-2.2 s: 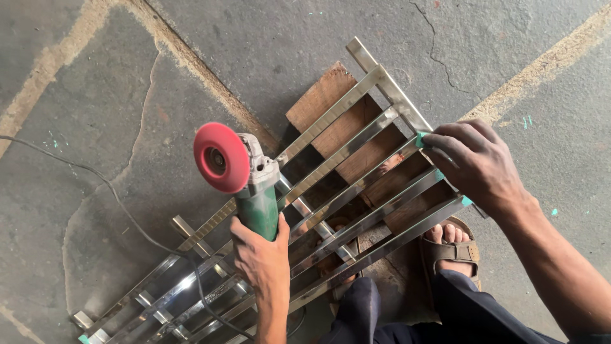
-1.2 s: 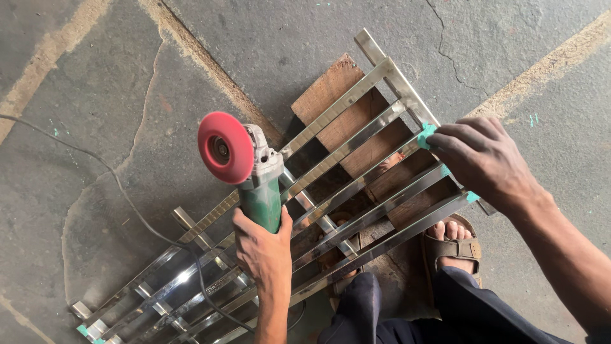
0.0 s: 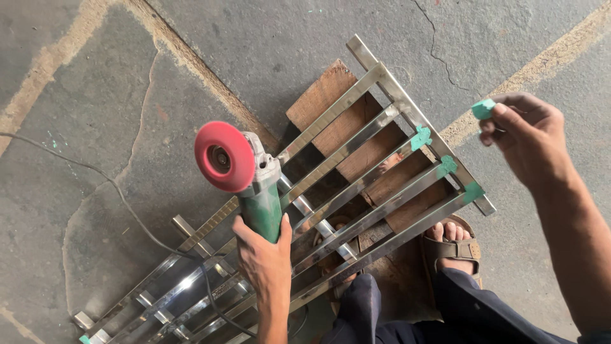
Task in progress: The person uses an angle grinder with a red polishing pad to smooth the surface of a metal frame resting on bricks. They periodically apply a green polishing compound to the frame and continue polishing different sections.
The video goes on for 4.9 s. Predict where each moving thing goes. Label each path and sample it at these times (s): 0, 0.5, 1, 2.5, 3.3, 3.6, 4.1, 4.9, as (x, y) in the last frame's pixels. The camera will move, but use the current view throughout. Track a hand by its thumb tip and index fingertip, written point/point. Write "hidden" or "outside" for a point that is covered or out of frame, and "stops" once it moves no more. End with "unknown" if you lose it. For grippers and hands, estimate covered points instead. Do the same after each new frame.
green angle grinder with red pad: (258, 194) (259, 198) (255, 194) (238, 178) (330, 213) (492, 196) (507, 186) (423, 172)
green polishing compound block: (483, 109) (517, 147) (521, 146) (491, 163) stops
left hand: (287, 216)/(240, 213) (294, 229)/(240, 218) (289, 226)/(241, 215) (270, 212)/(230, 201) (348, 268)/(350, 203) (406, 316)/(403, 233) (424, 318)/(439, 237) (425, 262)/(444, 219)
right hand: (499, 110)/(490, 105) (527, 144)/(526, 145) (533, 143)/(536, 144) outside/(566, 213) (341, 250)/(317, 180) (524, 229)/(465, 147) (512, 187)/(475, 153) (409, 192)/(436, 180)

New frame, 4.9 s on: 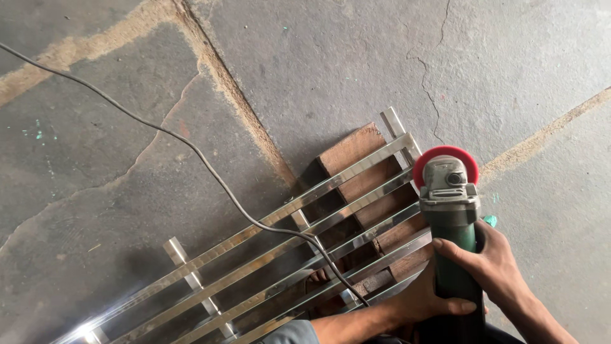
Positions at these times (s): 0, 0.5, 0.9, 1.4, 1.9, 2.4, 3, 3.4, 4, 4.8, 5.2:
green angle grinder with red pad: (453, 227) (457, 239) (453, 240) (442, 241) (408, 260) (392, 255) (392, 245) (382, 240) (381, 238) (382, 236) (391, 237)
left hand: (469, 309)/(469, 271) (469, 316)/(458, 256) (461, 312)/(454, 262) (460, 314)/(450, 256) (436, 335)/(427, 287) (403, 339)/(393, 310) (406, 321)/(394, 293) (387, 316)/(368, 282) (395, 311)/(370, 274) (396, 308)/(362, 270) (401, 313)/(370, 273)
right hand: (442, 243)/(453, 235) (443, 254)/(456, 249) (439, 255)/(451, 247) (432, 259)/(443, 248) (400, 279)/(397, 254) (406, 276)/(382, 235) (409, 258)/(386, 221) (411, 254)/(386, 221) (406, 249)/(376, 221) (412, 244)/(381, 219) (421, 247)/(388, 217)

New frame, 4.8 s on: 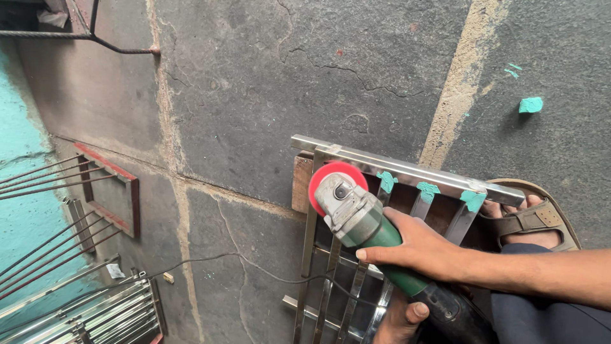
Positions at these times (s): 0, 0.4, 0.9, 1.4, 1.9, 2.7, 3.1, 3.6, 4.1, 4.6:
left hand: (421, 308)/(420, 257) (425, 314)/(425, 258) (422, 315)/(438, 269) (414, 311)/(423, 260) (412, 312)/(421, 260) (406, 316)/(418, 265) (405, 322)/(424, 269) (409, 325)/(427, 271) (400, 319)/(425, 274) (405, 321)/(423, 273)
right hand: (362, 257)/(365, 223) (368, 257)/(363, 221) (364, 256)/(363, 226) (361, 254)/(363, 224) (358, 252)/(364, 227) (355, 256)/(362, 230) (350, 259)/(361, 235) (361, 258)/(362, 232) (354, 256)/(361, 228) (351, 257)/(360, 232)

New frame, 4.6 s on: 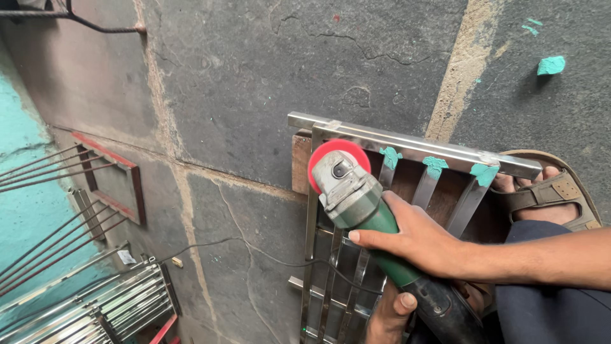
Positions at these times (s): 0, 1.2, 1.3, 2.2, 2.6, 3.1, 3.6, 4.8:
left hand: (410, 302)/(430, 255) (408, 297)/(420, 254) (409, 300)/(427, 258) (413, 301)/(428, 250) (412, 303)/(429, 250) (411, 301)/(423, 244) (415, 299)/(423, 252) (412, 304)/(428, 257)

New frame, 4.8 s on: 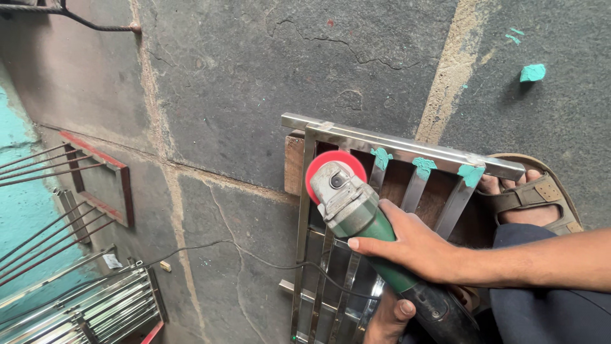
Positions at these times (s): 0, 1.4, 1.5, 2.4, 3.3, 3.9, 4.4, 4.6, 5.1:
green angle grinder with red pad: (369, 226) (363, 220) (364, 216) (371, 220) (491, 146) (456, 168) (451, 167) (445, 161) (463, 162)
left hand: (406, 306)/(420, 260) (399, 303)/(412, 255) (400, 301)/(412, 254) (407, 310)/(431, 250) (596, 267)/outside (568, 291)/(587, 197) (553, 291)/(568, 183) (543, 288)/(567, 183) (552, 284)/(582, 177)
right hand: (352, 243)/(364, 216) (345, 240)/(364, 218) (347, 238)/(363, 214) (353, 244)/(354, 207) (481, 206)/(493, 160) (432, 212)/(452, 169) (423, 213)/(442, 170) (423, 209)/(444, 166) (425, 207)/(450, 158)

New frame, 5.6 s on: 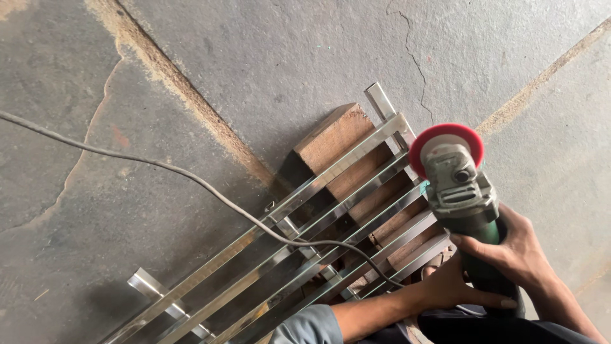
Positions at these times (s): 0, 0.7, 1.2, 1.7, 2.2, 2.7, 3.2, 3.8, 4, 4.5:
green angle grinder with red pad: (472, 223) (471, 223) (467, 209) (469, 193) (486, 192) (449, 176) (451, 176) (449, 177) (451, 176) (457, 179)
left hand: (504, 308)/(485, 248) (503, 308)/(489, 256) (497, 301)/(481, 250) (482, 280)/(480, 254) (460, 268)/(486, 274) (463, 253)/(479, 251) (455, 249)/(475, 258) (453, 258)/(472, 260) (458, 258)/(471, 261) (475, 269)/(477, 248)
right hand: (460, 241)/(466, 212) (461, 243)/(468, 210) (455, 228)/(464, 205) (461, 214)/(463, 201) (483, 207)/(469, 190) (440, 192)/(442, 177) (438, 188)/(440, 176) (437, 190)/(434, 180) (440, 187)/(434, 178) (457, 182)/(440, 172)

